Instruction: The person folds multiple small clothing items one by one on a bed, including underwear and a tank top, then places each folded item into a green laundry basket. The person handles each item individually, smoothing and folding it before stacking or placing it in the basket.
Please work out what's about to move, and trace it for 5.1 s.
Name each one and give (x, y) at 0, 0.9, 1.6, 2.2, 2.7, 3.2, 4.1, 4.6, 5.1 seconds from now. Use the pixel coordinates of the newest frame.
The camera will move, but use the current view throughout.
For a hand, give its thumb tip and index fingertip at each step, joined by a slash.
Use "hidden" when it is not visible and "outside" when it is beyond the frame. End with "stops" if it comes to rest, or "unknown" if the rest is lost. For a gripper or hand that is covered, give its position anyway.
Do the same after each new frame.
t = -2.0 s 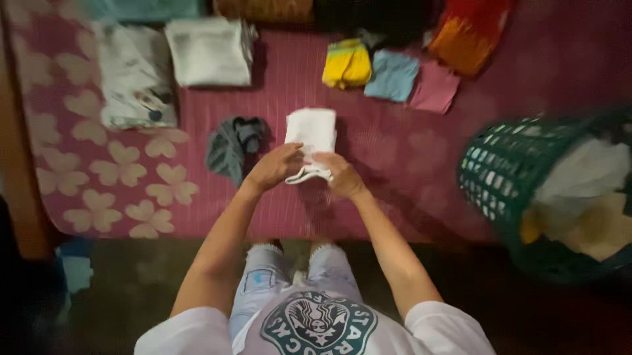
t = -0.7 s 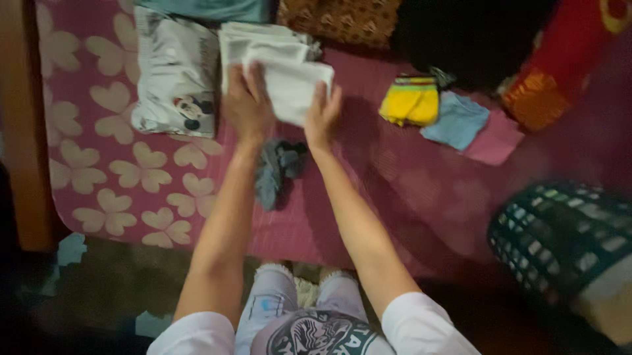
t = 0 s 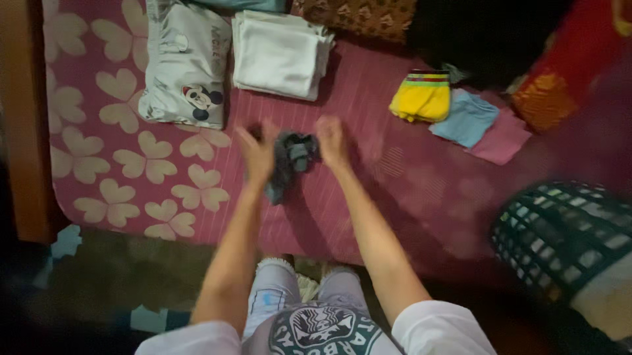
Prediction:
gray underwear: (289, 160) outside outside outside outside outside (359, 236) (362, 199) (361, 203)
left hand: (270, 122)/(237, 118) (423, 284)/(466, 305) outside outside (372, 347)/(381, 339) outside (326, 195)/(306, 168) (346, 228)/(338, 202) (344, 209)/(345, 194)
right hand: (320, 122)/(321, 120) outside outside outside outside outside (401, 223)/(415, 205) (349, 234)/(364, 217) (343, 239)/(353, 214)

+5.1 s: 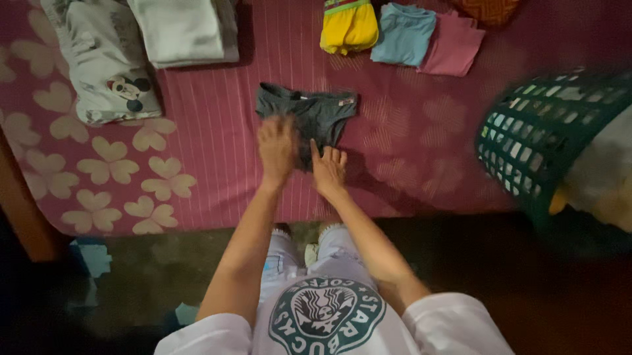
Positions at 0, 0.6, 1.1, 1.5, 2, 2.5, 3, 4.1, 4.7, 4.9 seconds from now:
gray underwear: (308, 118) (302, 101) (307, 111) (304, 106) (307, 100) (297, 95) (311, 90) (373, 15) (364, 31) (364, 31)
left hand: (295, 132)/(288, 113) (291, 135)/(284, 110) (298, 146)/(296, 137) (296, 102)/(286, 103) (314, 124)/(325, 113) (282, 107)/(274, 95) (300, 99)/(301, 87) (340, 20)/(328, 27) (324, 37)/(318, 52) (317, 88)/(302, 90)
right hand: (310, 168)/(313, 138) (311, 130)/(327, 110) (322, 156)/(319, 146) (319, 106)/(329, 119) (339, 111)/(358, 108) (310, 116)/(313, 108) (319, 110)/(331, 106) (357, 40)/(368, 35) (328, 132)/(342, 114) (324, 166)/(335, 142)

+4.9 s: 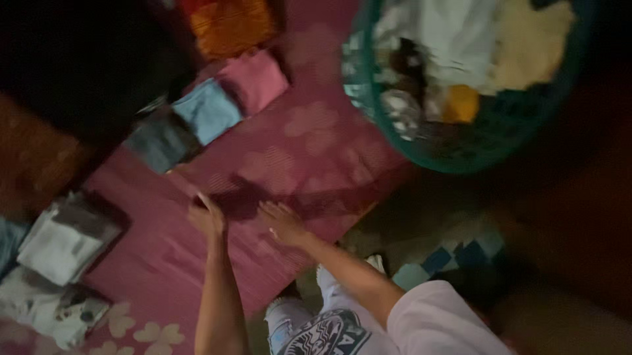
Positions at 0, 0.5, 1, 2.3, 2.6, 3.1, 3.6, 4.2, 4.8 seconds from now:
pale yellow tank top: (531, 44) (531, 44) (531, 44) (487, 67) (515, 118) outside outside (140, 321) (221, 193)
crumpled grayish-white garment: (456, 37) (456, 37) (456, 28) (411, 72) stops
left hand: (203, 191)/(203, 195) (422, 155)/(430, 129) (444, 142)/(452, 121) (426, 120)/(410, 84) (518, 210)/(511, 112) (186, 305)/(158, 295) outside (89, 236)/(68, 226) (215, 257)/(210, 238)
right hand: (270, 229)/(259, 207) (473, 94)/(478, 85) (444, 73)/(445, 77) (510, 67)/(506, 57) (509, 146)/(494, 149) outside (206, 271)/(220, 246) (269, 292)/(275, 278) (290, 213)/(281, 202)

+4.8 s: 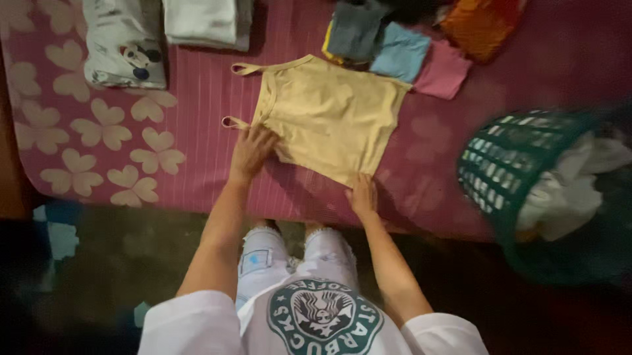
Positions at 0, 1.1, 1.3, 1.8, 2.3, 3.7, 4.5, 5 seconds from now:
pale yellow tank top: (331, 118) (342, 113) (343, 111) (338, 123) (318, 128) (302, 75) (299, 70) (302, 21)
left hand: (263, 152)/(277, 135) (293, 139)/(286, 133) (303, 110)/(291, 94) (305, 110)/(312, 104) (347, 166)/(345, 123) (302, 94)/(303, 79) (294, 93)/(267, 59) (291, 45)/outside
right hand: (347, 188)/(351, 173) (390, 142)/(400, 143) (387, 126)/(402, 115) (389, 121)/(384, 112) (376, 139)/(392, 133) (307, 141)/(293, 131) (331, 89)/(335, 78) (339, 57)/(344, 46)

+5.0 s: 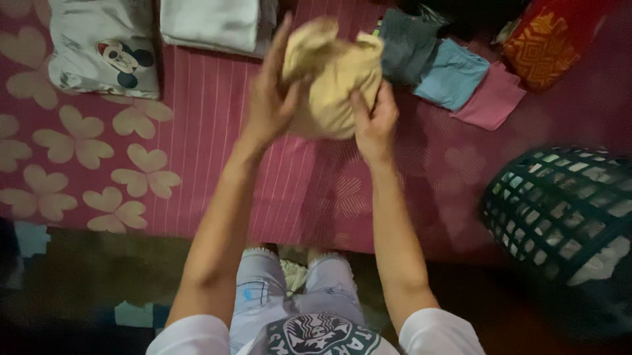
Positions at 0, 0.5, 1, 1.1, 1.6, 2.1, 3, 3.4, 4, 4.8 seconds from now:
pale yellow tank top: (333, 84) (324, 29) (334, 61) stops
left hand: (300, 79)/(281, 21) (288, 63)/(285, 26) (279, 115)/(257, 81) (284, 159)/(263, 121) (421, 259)/(430, 230) outside/(553, 340) outside outside outside unknown
right hand: (355, 93)/(360, 79) (342, 55)/(362, 31) (322, 154)/(334, 131) (328, 191)/(339, 170) (514, 281)/(514, 269) outside outside outside unknown

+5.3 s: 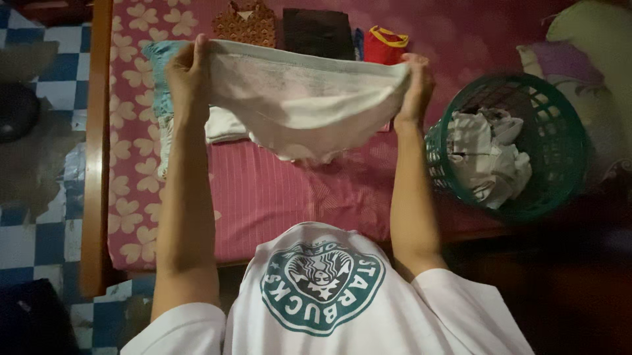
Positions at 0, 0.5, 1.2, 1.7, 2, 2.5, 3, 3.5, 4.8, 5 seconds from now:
white tank top: (306, 104) (290, 100) (301, 90) (308, 143) (314, 133) (312, 137) (318, 188) (289, 139) (318, 132) (300, 145)
left hand: (201, 41)/(211, 47) (182, 37)/(178, 39) (146, 64)/(141, 57) (252, 132)/(269, 131) (253, 115)/(273, 119) (268, 121)/(272, 119) (305, 141)/(305, 126) (275, 123)/(272, 111) (258, 136)/(264, 131) (291, 124)/(294, 115)
right hand: (406, 62)/(405, 57) (402, 61)/(413, 47) (421, 102)/(418, 94) (365, 123)/(355, 122) (373, 104)/(366, 100) (355, 106)/(351, 99) (300, 129)/(300, 128) (313, 139)/(315, 137) (397, 107)/(402, 100) (347, 143)/(348, 130)

